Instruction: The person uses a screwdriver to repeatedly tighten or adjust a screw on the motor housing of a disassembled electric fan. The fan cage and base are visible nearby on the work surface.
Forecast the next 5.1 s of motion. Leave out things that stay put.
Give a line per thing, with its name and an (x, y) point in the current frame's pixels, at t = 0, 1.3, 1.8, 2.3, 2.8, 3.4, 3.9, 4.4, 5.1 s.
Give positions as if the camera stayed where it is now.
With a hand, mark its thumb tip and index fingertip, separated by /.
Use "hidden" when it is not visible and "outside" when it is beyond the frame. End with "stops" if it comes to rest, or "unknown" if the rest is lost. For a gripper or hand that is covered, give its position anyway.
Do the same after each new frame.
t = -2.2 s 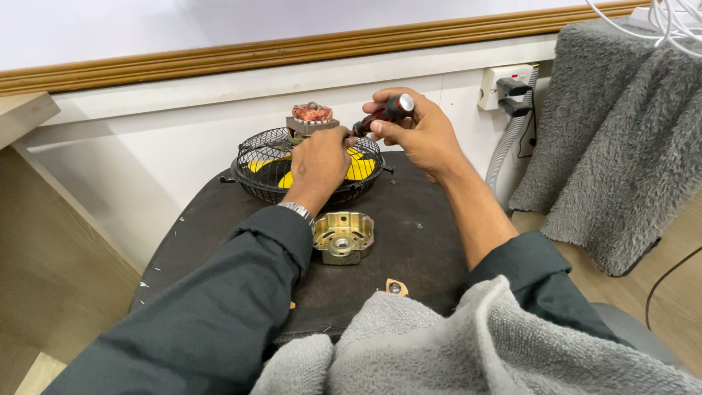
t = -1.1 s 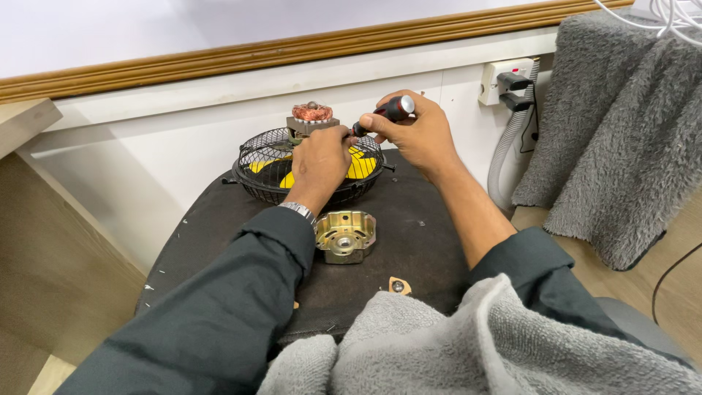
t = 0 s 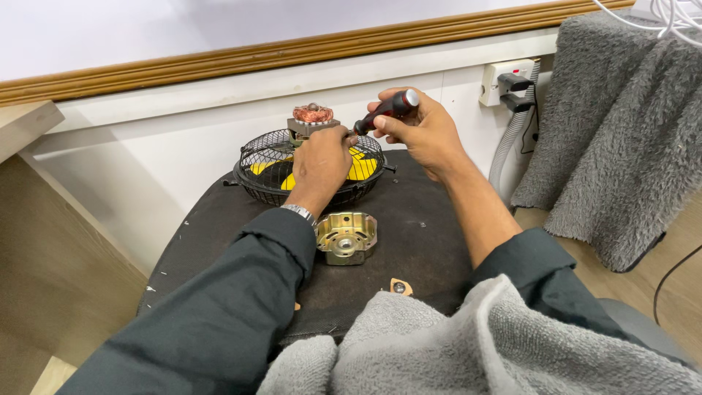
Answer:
right hand: (380, 120)/(381, 98) (375, 114)/(385, 113) (369, 120)/(378, 114) (371, 120)/(383, 113) (375, 118)/(381, 107) (381, 121)/(380, 95) (375, 127)/(373, 99) (372, 128)/(371, 103) (379, 120)/(379, 97)

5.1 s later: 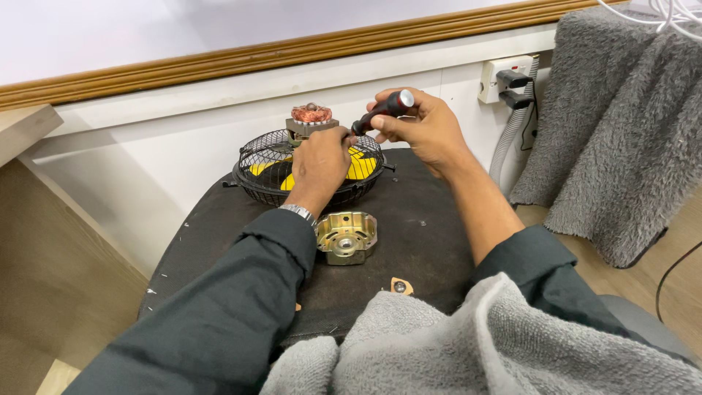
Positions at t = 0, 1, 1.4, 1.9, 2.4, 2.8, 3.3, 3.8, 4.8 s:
right hand: (378, 119)/(377, 97) (373, 123)/(373, 101) (368, 130)/(371, 108) (366, 118)/(376, 120) (366, 124)/(373, 111) (368, 124)/(375, 110) (365, 125)/(373, 114) (363, 123)/(371, 121) (366, 126)/(378, 118)

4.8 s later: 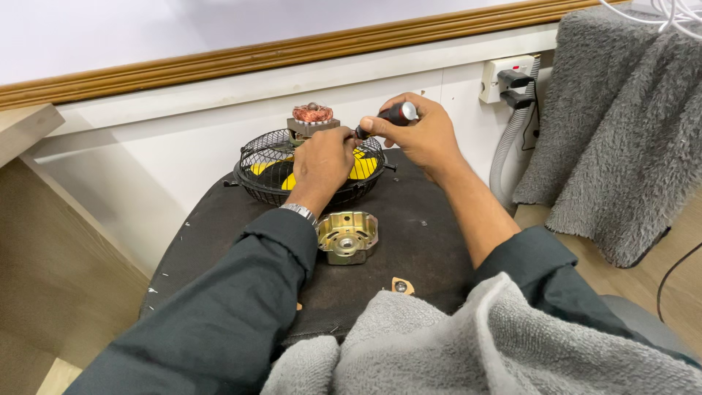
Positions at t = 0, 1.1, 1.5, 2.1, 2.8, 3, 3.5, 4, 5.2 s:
black and red screwdriver: (374, 125) (373, 127) (415, 111) (381, 132) (389, 127) (386, 131) (383, 131) (399, 109) (391, 160)
caged fan with yellow blades and exposed motor: (310, 163) (309, 164) (310, 162) (313, 160) (317, 162) (325, 162) (328, 164) (331, 163) (340, 161)
left hand: (355, 139)/(350, 142) (355, 142)/(349, 139) (367, 146)/(337, 139) (367, 156)/(313, 115) (320, 152)/(291, 133) (326, 143)/(306, 132) (319, 145)/(306, 129) (352, 135)/(350, 123) (329, 136)/(308, 135)
right hand: (368, 126)/(380, 117) (363, 126)/(370, 119) (440, 89)/(436, 98) (381, 140)/(379, 127) (368, 131)/(372, 124) (363, 139)/(366, 128) (361, 149)/(358, 132) (415, 79)/(412, 85) (405, 99)/(389, 127)

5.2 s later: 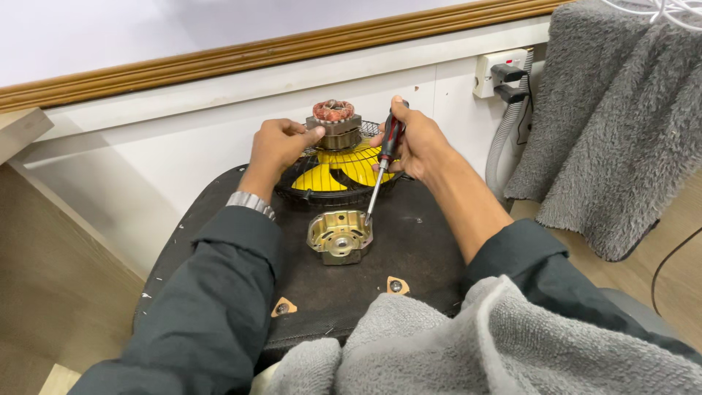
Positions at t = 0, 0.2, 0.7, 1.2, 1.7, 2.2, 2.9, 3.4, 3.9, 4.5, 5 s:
black and red screwdriver: (386, 157) (375, 151) (403, 113) (386, 113) (378, 114) (383, 115) (377, 120) (379, 114) (378, 114) (374, 112) (372, 111)
left hand: (323, 134)/(302, 133) (332, 181)/(317, 124) (331, 162)/(323, 134) (355, 135)/(355, 133) (349, 135)/(353, 127) (361, 136)/(357, 134) (348, 140)/(341, 138) (349, 138)/(351, 132) (351, 137)/(351, 135) (349, 136)/(352, 129) (347, 136)/(352, 128)
right hand: (398, 96)/(384, 124) (393, 102)/(374, 125) (440, 77)/(425, 82) (394, 96)/(400, 83) (382, 113)/(383, 94) (378, 100)/(394, 111) (365, 109)/(370, 121) (388, 106)/(388, 88) (382, 98)/(388, 86) (389, 103)/(392, 77) (379, 105)/(382, 82)

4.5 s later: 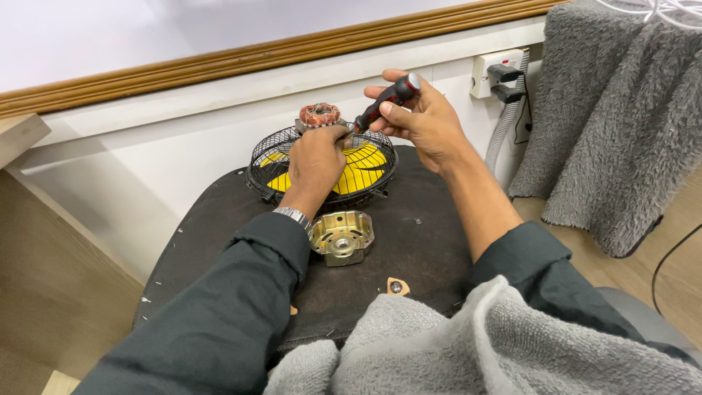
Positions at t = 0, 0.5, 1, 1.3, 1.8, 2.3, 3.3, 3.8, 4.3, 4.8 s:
right hand: (385, 104)/(388, 78) (375, 106)/(379, 83) (379, 100)/(381, 82) (371, 108)/(376, 96) (372, 110)/(379, 97) (373, 110)/(375, 97) (384, 105)/(387, 87) (386, 103)/(382, 88) (390, 103)/(395, 81) (375, 103)/(381, 103)

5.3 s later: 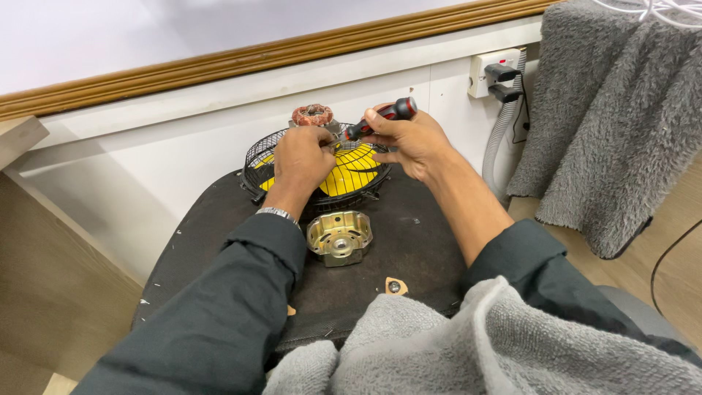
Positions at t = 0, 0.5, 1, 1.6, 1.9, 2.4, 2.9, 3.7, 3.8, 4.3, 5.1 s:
left hand: (328, 146)/(332, 139) (339, 141)/(344, 132) stops
right hand: (369, 114)/(371, 114) (368, 114)/(380, 112) (375, 111)/(381, 86) (369, 107)/(380, 101) (376, 102)/(381, 86) (373, 104)/(376, 90) (368, 105)/(373, 98) (363, 110)/(369, 93) (368, 114)/(370, 87) (373, 108)/(373, 90) (366, 109)/(370, 97)

